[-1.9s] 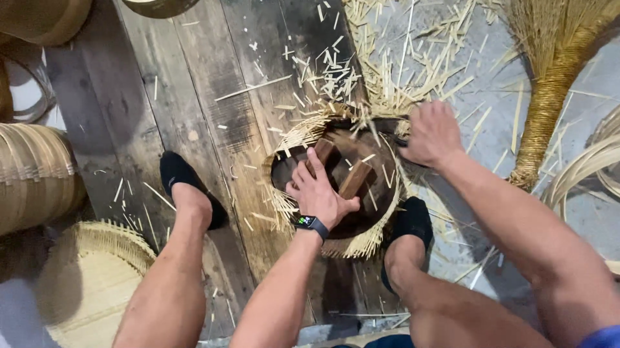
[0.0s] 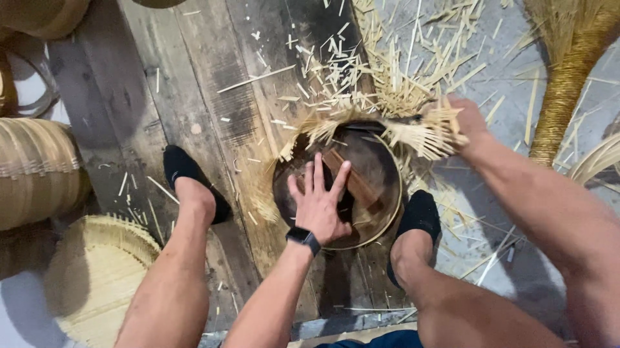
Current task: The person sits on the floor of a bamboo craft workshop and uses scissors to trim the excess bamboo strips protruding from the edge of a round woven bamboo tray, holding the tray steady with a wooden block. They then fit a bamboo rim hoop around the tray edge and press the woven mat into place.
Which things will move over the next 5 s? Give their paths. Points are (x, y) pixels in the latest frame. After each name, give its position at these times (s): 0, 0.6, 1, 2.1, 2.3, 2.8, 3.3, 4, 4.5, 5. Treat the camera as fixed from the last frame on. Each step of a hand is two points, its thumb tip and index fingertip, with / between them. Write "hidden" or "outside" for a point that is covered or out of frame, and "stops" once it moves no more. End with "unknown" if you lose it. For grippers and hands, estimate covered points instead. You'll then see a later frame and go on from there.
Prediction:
large black scissors: (399, 124) (409, 130) (409, 127) (375, 132) (403, 134) (397, 130) (392, 138) (449, 135) (505, 80) (401, 136)
round dark wooden block with two handles: (337, 186) (331, 186) (333, 184) (332, 188) (329, 186) (325, 186) (321, 193) (324, 192) (322, 197) (326, 189)
round woven bamboo tray: (337, 186) (331, 186) (333, 184) (332, 188) (329, 186) (325, 186) (321, 193) (324, 192) (322, 197) (326, 189)
strip of woven bamboo offcuts: (417, 135) (413, 97) (421, 87) (465, 80) (465, 80) (465, 80) (465, 80) (465, 80) (422, 28) hidden
left hand: (357, 225)/(342, 157) (364, 206)/(335, 152) (355, 219)/(350, 161) (338, 220)/(361, 192) (329, 225)/(355, 205) (333, 228)/(344, 213) (351, 187)/(298, 162) (356, 192)/(304, 160) (355, 198)/(305, 165) (352, 218)/(341, 162)
right hand: (424, 110)/(424, 123) (431, 136)/(444, 129) (435, 144)/(443, 136) (394, 138)/(418, 123) (419, 144)/(435, 140) (419, 145)/(438, 138) (419, 144)/(427, 140) (451, 149)/(481, 155) (493, 87)/(519, 96) (420, 153)/(439, 137)

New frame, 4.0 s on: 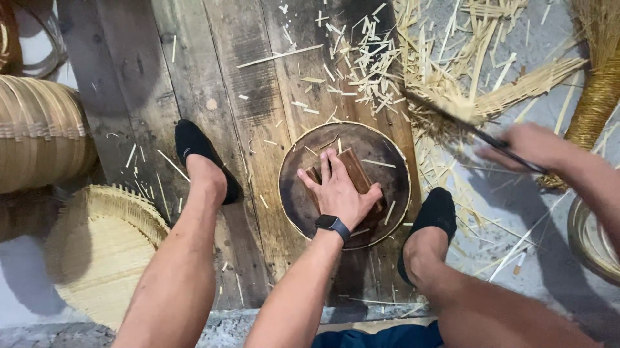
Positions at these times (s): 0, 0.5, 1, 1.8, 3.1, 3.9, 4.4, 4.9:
large black scissors: (480, 135) (550, 81) (430, 134) (487, 106) (489, 115) stops
round dark wooden block with two handles: (344, 185) (339, 190) (346, 181) (349, 184) (356, 176) (356, 158) (356, 159) (346, 161)
round woven bamboo tray: (344, 185) (340, 190) (346, 182) (350, 185) (356, 177) (357, 160) (356, 163) (346, 166)
strip of woven bamboo offcuts: (518, 87) (472, 17) hidden hidden hidden hidden hidden hidden
left hand: (378, 188)/(326, 150) (376, 194)/(326, 155) (370, 214)/(365, 155) (326, 126)/(321, 120) (292, 155)/(285, 154) (308, 195)/(314, 192) unknown
right hand: (480, 151)/(511, 160) (534, 87)/(562, 99) (448, 152)/(471, 137) (494, 142)/(520, 133) (419, 176)/(423, 175) (423, 177)/(415, 181) (415, 182)/(409, 174) (389, 198)/(415, 141)

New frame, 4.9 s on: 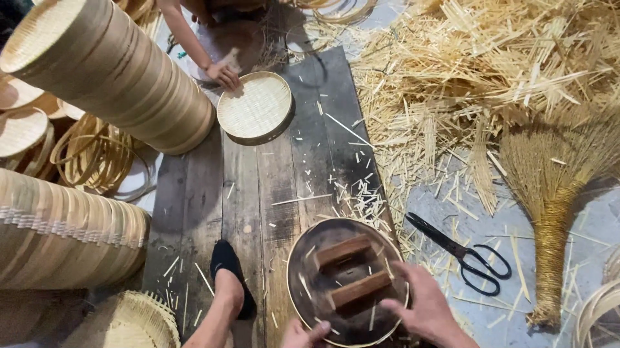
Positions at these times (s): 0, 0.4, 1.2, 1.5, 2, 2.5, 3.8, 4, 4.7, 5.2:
round dark wooden block with two handles: (349, 280) (368, 261) (406, 313) (390, 302) (401, 304) (427, 305) (326, 312) (326, 312) (326, 312) hidden
round woven bamboo tray: (349, 280) (361, 249) (316, 265) (309, 263) (315, 259) (293, 120) stops
round woven bamboo mat: (126, 324) (126, 324) (126, 324) (126, 324) (126, 324) (126, 324) outside outside (151, 291) (366, 261)
right hand: (381, 306)/(400, 263) (356, 282)/(364, 255) (435, 326)/(430, 295) (426, 324)/(414, 300) (438, 323)/(427, 309) (454, 337)/(440, 326) (465, 322)/(467, 331) (452, 325)/(457, 328) (419, 272)/(409, 268) (429, 275)/(432, 269)

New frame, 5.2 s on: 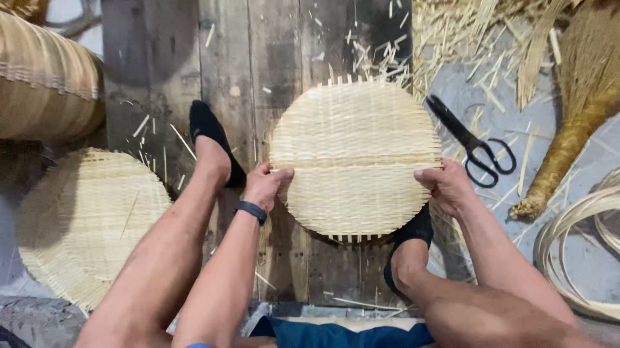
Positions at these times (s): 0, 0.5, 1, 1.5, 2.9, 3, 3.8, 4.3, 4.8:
round woven bamboo mat: (355, 159) (359, 160) (333, 168) (331, 175) (343, 160) stops
bamboo rim hoop: hidden hidden outside outside (480, 144) (445, 150) (377, 148) (345, 147) (342, 163)
left hand: (291, 174)/(287, 166) (293, 169)/(280, 161) (315, 230)/(317, 229) (316, 232)/(316, 232) (298, 122)/(324, 126) (278, 128)/(302, 132) (269, 151)/(275, 167) (256, 158)/(261, 150) (275, 171)/(269, 168)
right hand: (418, 174)/(421, 168) (420, 180)/(426, 169) (547, 273)/(564, 271) (613, 320)/(619, 317) outside outside/(587, 107) (496, 112)/(483, 140) (422, 141)/(423, 126) (408, 155)/(412, 145)

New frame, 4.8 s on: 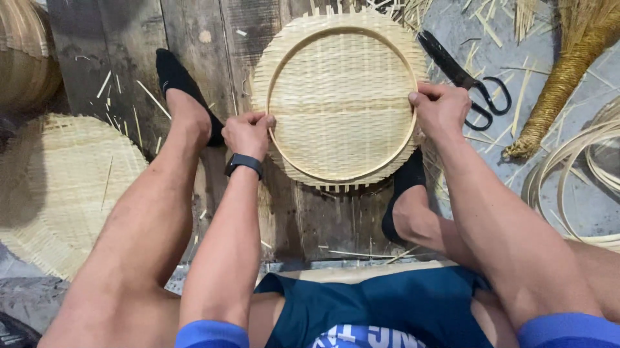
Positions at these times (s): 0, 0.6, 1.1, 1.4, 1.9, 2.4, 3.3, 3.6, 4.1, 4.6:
round woven bamboo mat: (339, 99) (339, 99) (339, 99) (346, 85) (354, 97) (348, 89) (350, 108) (349, 108) (326, 103) (318, 114)
bamboo rim hoop: (342, 102) (342, 102) (341, 107) (346, 91) (354, 102) (349, 100) (349, 109) (349, 109) (326, 103) (318, 114)
left hand: (268, 114)/(261, 111) (272, 117)/(267, 117) (272, 126)/(267, 124) (321, 34)/(311, 14) (328, 29)/(326, 31) (332, 22)/(334, 19) (340, 15)/(326, 37) (305, 36)/(298, 60) (231, 75)/(233, 91) (246, 98)/(252, 99)
right hand: (414, 91)/(419, 79) (413, 94)/(420, 88) (410, 99)/(414, 94) (322, 167)/(330, 114) (325, 175)/(324, 129) (333, 128)/(332, 97) (391, 31)/(397, 52) (418, 28)/(409, 37) (606, 21)/(611, 30) (391, 106)/(392, 110)

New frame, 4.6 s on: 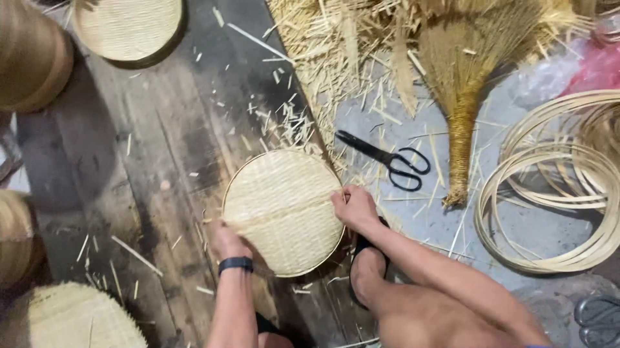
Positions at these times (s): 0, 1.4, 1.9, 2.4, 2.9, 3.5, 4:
large black scissors: (384, 158) (391, 166) (352, 164) (342, 150) (329, 149) (339, 150) (334, 149)
round woven bamboo mat: (283, 212) (288, 193) (292, 200) (291, 194) (291, 196) (284, 198) (285, 193)
bamboo rim hoop: (283, 212) (288, 193) (292, 200) (291, 194) (291, 196) (284, 198) (285, 193)
left hand: (218, 218)/(224, 216) (294, 232)/(305, 167) (308, 209)/(282, 165) (319, 202)/(286, 161) (312, 216)/(297, 166) (294, 224)/(301, 176) (317, 194)/(275, 158)
right hand: (336, 191)/(340, 193) (396, 190)/(400, 182) (358, 177)/(375, 162) (361, 159)/(374, 147) (348, 158)/(363, 144) (357, 153)/(364, 152) (354, 150)/(361, 145)

